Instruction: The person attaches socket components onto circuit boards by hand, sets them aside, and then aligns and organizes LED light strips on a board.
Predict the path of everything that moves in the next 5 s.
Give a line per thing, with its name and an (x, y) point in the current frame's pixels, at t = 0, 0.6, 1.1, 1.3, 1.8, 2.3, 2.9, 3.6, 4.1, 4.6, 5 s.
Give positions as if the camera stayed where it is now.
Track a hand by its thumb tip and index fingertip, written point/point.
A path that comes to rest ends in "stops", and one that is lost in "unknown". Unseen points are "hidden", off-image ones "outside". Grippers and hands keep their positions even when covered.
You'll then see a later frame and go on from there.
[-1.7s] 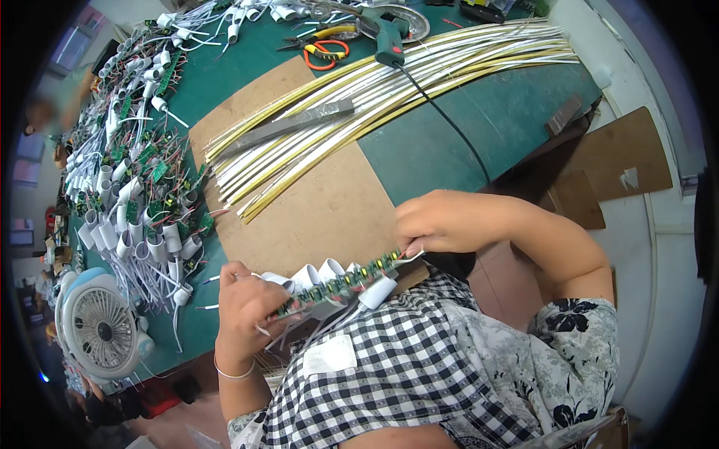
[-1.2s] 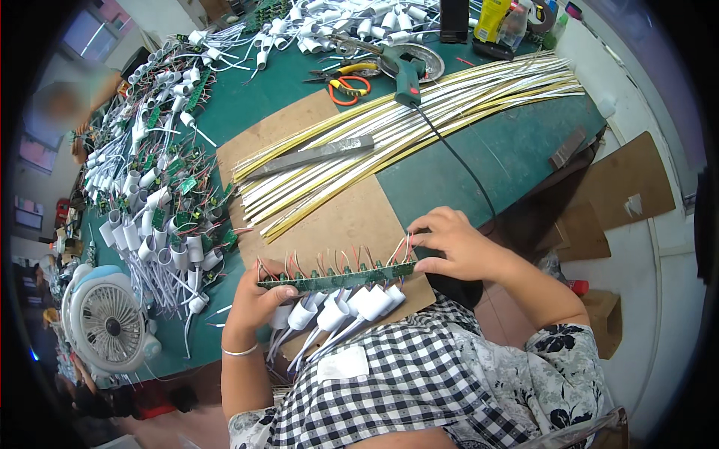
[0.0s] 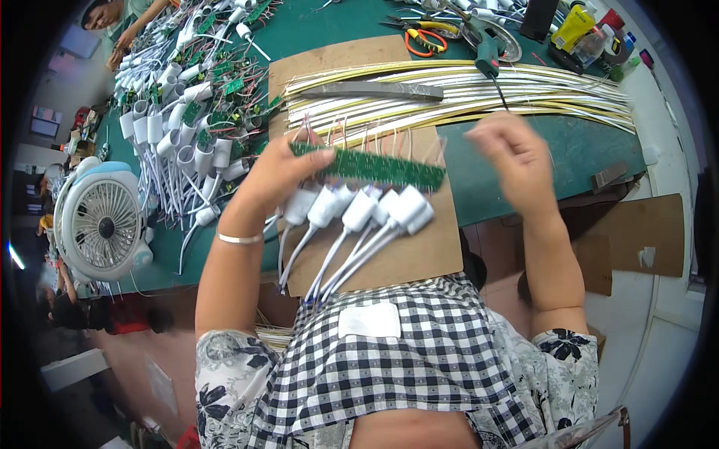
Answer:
green circuit board with white sockets: (335, 165) (327, 146) (326, 105) (272, 95) (290, 90) (301, 122) (321, 137) (309, 153) (315, 154) (314, 151) (217, 139)
green circuit board with white sockets: (407, 174) (374, 166) (375, 164) (348, 248) stops
left hand: (332, 154)/(326, 155) (332, 139)/(330, 138) (329, 102)/(320, 88) (250, 95)/(252, 84) (278, 94)/(280, 79) (284, 108)/(287, 101) (299, 117)/(299, 106) (262, 121)/(302, 94) (286, 129)/(306, 111) (275, 120)/(304, 101) (94, 50)/(119, 38)
right hand: (477, 135)/(470, 129) (396, 167)/(370, 149) (389, 159)/(372, 143) (350, 91)/(336, 74) (290, 87)/(293, 85) (288, 116)/(289, 105) (292, 144)/(287, 131) (290, 150)/(283, 141) (289, 153)/(285, 145) (290, 160)/(289, 144) (144, 125)/(151, 109)

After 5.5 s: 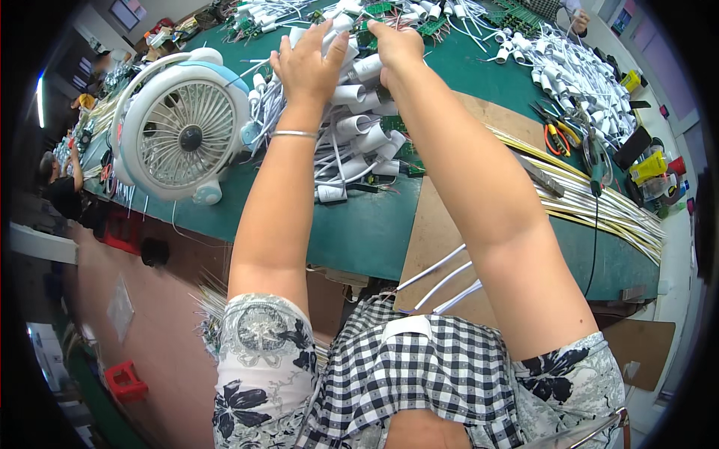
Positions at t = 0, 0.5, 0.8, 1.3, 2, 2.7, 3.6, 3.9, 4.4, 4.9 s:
green circuit board with white sockets: (359, 40) (386, 49) (386, 49) hidden hidden hidden hidden hidden hidden hidden
green circuit board with white sockets: (488, 248) (488, 248) (488, 248) (498, 209) (472, 174) (473, 176) (465, 174) (463, 172) (462, 173) (455, 172)
left hand: (353, 42)/(327, 22) (347, 35)/(333, 24) (394, 70)/(382, 39) (468, 190)/(461, 181) (454, 158)/(462, 153) (460, 161)/(469, 151) (463, 159)/(477, 147) (462, 154)/(471, 144) (462, 148)/(468, 145) (457, 153)/(461, 154)
right hand: (368, 22)/(379, 30) (415, 17)/(408, 32) (564, 138)/(555, 136) (506, 219)/(515, 219) (468, 165)/(461, 161) (468, 166)/(468, 154) (464, 165)/(464, 156) (466, 163)/(463, 152) (458, 167)/(458, 157) (451, 165)/(453, 159)

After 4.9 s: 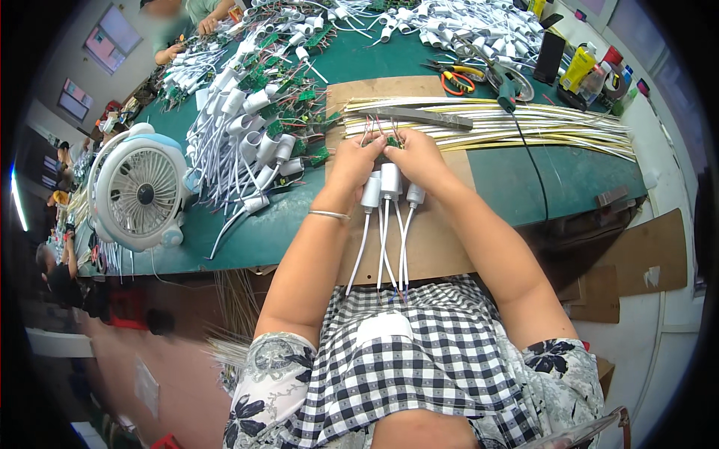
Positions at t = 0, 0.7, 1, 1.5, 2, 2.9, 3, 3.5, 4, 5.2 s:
green circuit board with white sockets: (389, 155) (384, 160) (396, 159) (241, 62) (278, 43) hidden hidden hidden hidden hidden
bunch of white and yellow LED strips: (492, 131) (492, 131) (492, 131) (492, 131) (492, 131) (492, 131) (492, 131) (492, 131) (492, 131) (487, 114)
bunch of white and yellow LED strips: (491, 111) (491, 111) (491, 111) (491, 111) (491, 111) (491, 111) (491, 111) (491, 111) (491, 111) (473, 98)
left hand: (384, 137)/(390, 137) (375, 138)/(382, 133) (391, 129)/(409, 129) outside (266, 37)/(271, 38) (331, 297)/(331, 289) (328, 285)/(328, 278) (329, 289)/(327, 286) (331, 303)/(334, 289) (358, 184)/(370, 154)
right hand: (382, 150)/(385, 144) (379, 160)/(378, 146) (392, 164)/(385, 149) (218, 38)/(218, 31) (267, 41)/(297, 27) (466, 274)/(469, 269) (466, 262)/(467, 260) (484, 323)/(474, 317) (443, 174)/(444, 168) (433, 76)/(435, 74)

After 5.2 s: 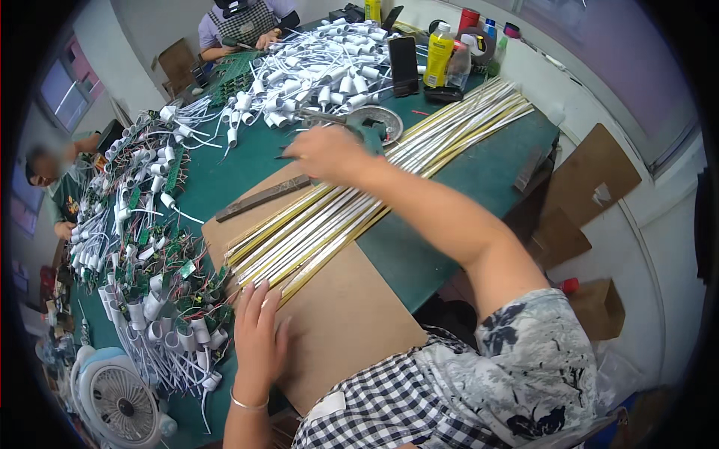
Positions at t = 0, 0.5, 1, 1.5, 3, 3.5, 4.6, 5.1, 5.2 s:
bunch of white and yellow LED strips: (365, 208) (403, 183) (413, 195) (413, 195) (400, 212) stops
bunch of white and yellow LED strips: (343, 193) (391, 160) (396, 166) (397, 165) (366, 177) stops
left hand: (283, 321)/(276, 293) (312, 261)/(295, 226) (324, 275)/(310, 251) (317, 260)/(300, 226) (360, 242)/(345, 215) (351, 206)/(342, 207) (381, 239)/(366, 218) (370, 215)/(369, 200) (367, 224)/(372, 211)
right hand: (297, 165)/(299, 159) (433, 138)/(442, 142) (452, 148)/(452, 141) (454, 148)/(452, 141) (439, 166)/(421, 162) (418, 178)/(420, 176) (416, 184)/(407, 182) (408, 183)/(389, 190) (408, 185)/(394, 194)

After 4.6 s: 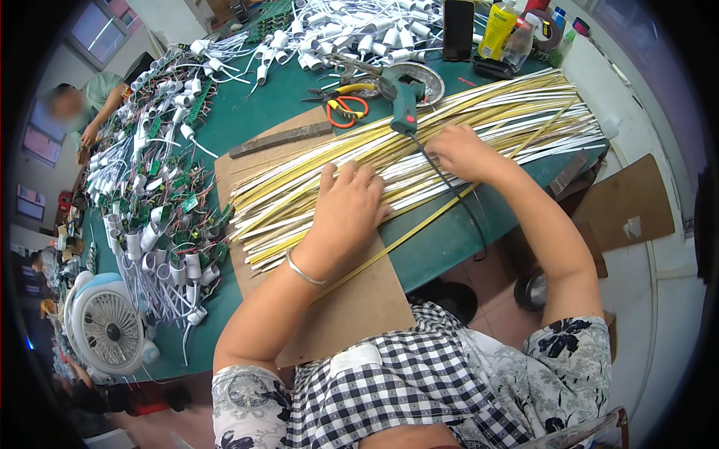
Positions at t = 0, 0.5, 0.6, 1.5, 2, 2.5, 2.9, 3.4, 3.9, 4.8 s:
bunch of white and yellow LED strips: (413, 185) (412, 188) (413, 187) (418, 189) (425, 190) (411, 194) (401, 203) (403, 212) (403, 228) (433, 201)
bunch of white and yellow LED strips: (391, 143) (389, 140) (390, 139) (393, 141) (396, 135) (387, 135) (388, 133) (386, 134) (386, 135) (402, 130)
left hand: (388, 208)/(377, 183) (381, 180)/(383, 164) (377, 189)/(385, 177) (391, 204)/(383, 189) (404, 192)/(382, 175) (363, 175)/(366, 159) (355, 158)/(367, 123) (333, 173)/(346, 173) (320, 167)/(327, 165) (356, 304)/(355, 235)
right hand: (439, 157)/(430, 153) (430, 154)/(409, 157) (431, 156)/(415, 163) (433, 160)/(408, 168) (446, 162)/(414, 165) (425, 156)/(415, 143) (378, 186)/(378, 180) (381, 210)/(385, 199) (394, 225)/(391, 212) (490, 131)/(497, 134)

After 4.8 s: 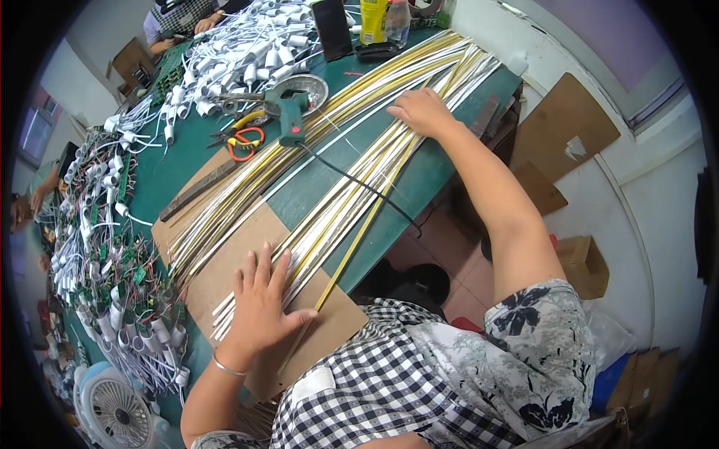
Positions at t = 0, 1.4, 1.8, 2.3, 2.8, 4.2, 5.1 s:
bunch of white and yellow LED strips: (351, 196) (374, 188) (377, 184) (372, 182) (357, 189) (309, 227) (328, 236)
brown work board: (253, 264) (253, 264) (253, 264) (253, 264) (253, 264) (249, 278) (276, 283)
left hand: (312, 319)/(286, 255) (290, 297)/(281, 258) (285, 298)/(279, 259) (286, 297)/(274, 255) (295, 288)/(264, 251) (279, 379)/(272, 375) (237, 307)/(211, 284)
right hand: (389, 110)/(399, 110) (415, 96)/(441, 102) (434, 83)/(452, 88) (432, 112)/(425, 99) (390, 116)/(385, 101) (324, 236)/(288, 218) (303, 231)/(288, 203)

